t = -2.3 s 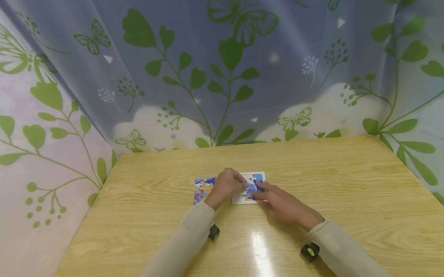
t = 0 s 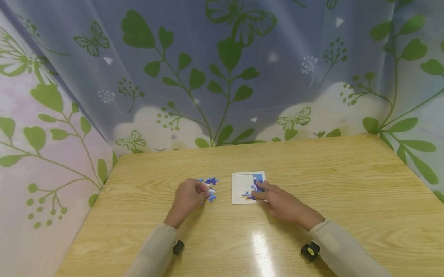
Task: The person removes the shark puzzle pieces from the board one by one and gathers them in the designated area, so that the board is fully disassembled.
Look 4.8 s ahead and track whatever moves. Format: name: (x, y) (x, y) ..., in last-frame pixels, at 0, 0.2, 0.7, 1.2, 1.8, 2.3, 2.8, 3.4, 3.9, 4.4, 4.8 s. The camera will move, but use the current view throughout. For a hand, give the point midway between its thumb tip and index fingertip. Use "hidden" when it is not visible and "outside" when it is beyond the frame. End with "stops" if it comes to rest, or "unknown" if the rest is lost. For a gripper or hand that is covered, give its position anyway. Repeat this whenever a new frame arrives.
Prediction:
blue, white and orange puzzle piece: (248, 196) (248, 196) (248, 196) (250, 196) (251, 196) (250, 195) (235, 197) (219, 200) (213, 204) stops
left hand: (210, 191) (215, 189) (239, 190) (245, 191) (245, 191) (245, 189) (229, 189) (215, 194) (208, 200) (208, 200) (212, 196)

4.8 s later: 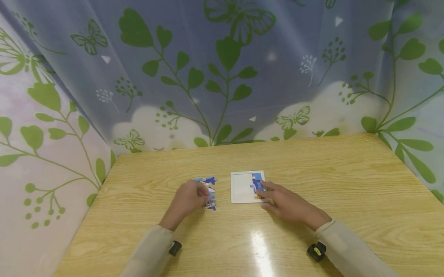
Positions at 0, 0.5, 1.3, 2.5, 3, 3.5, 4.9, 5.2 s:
light blue corner puzzle piece: (257, 176) (257, 176) (257, 176) (253, 175) (240, 177) (228, 179) (224, 181) (224, 181)
left hand: (210, 195) (232, 185) (252, 180) (249, 177) (237, 178) (226, 180) (223, 179) (233, 177)

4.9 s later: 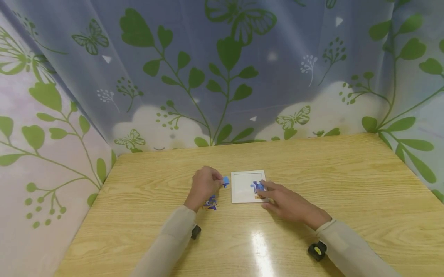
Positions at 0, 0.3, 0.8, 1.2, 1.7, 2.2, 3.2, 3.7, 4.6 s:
dark blue puzzle piece: (258, 185) (258, 185) (258, 185) (258, 185) (258, 186) (258, 186) (236, 187) (223, 191) (226, 192)
left hand: (224, 179) (234, 177) (249, 181) (251, 182) (250, 183) (251, 184) (229, 184) (218, 189) (224, 188)

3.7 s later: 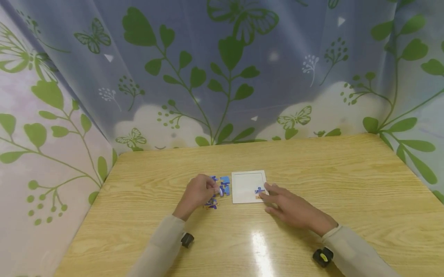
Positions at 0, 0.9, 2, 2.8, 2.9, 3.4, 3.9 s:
orange and blue corner puzzle piece: (259, 193) (259, 193) (259, 193) (260, 193) (260, 193) (256, 191) (242, 190)
left hand: (218, 188) (225, 188) (254, 190) (254, 188) (254, 188) (250, 187) (237, 185)

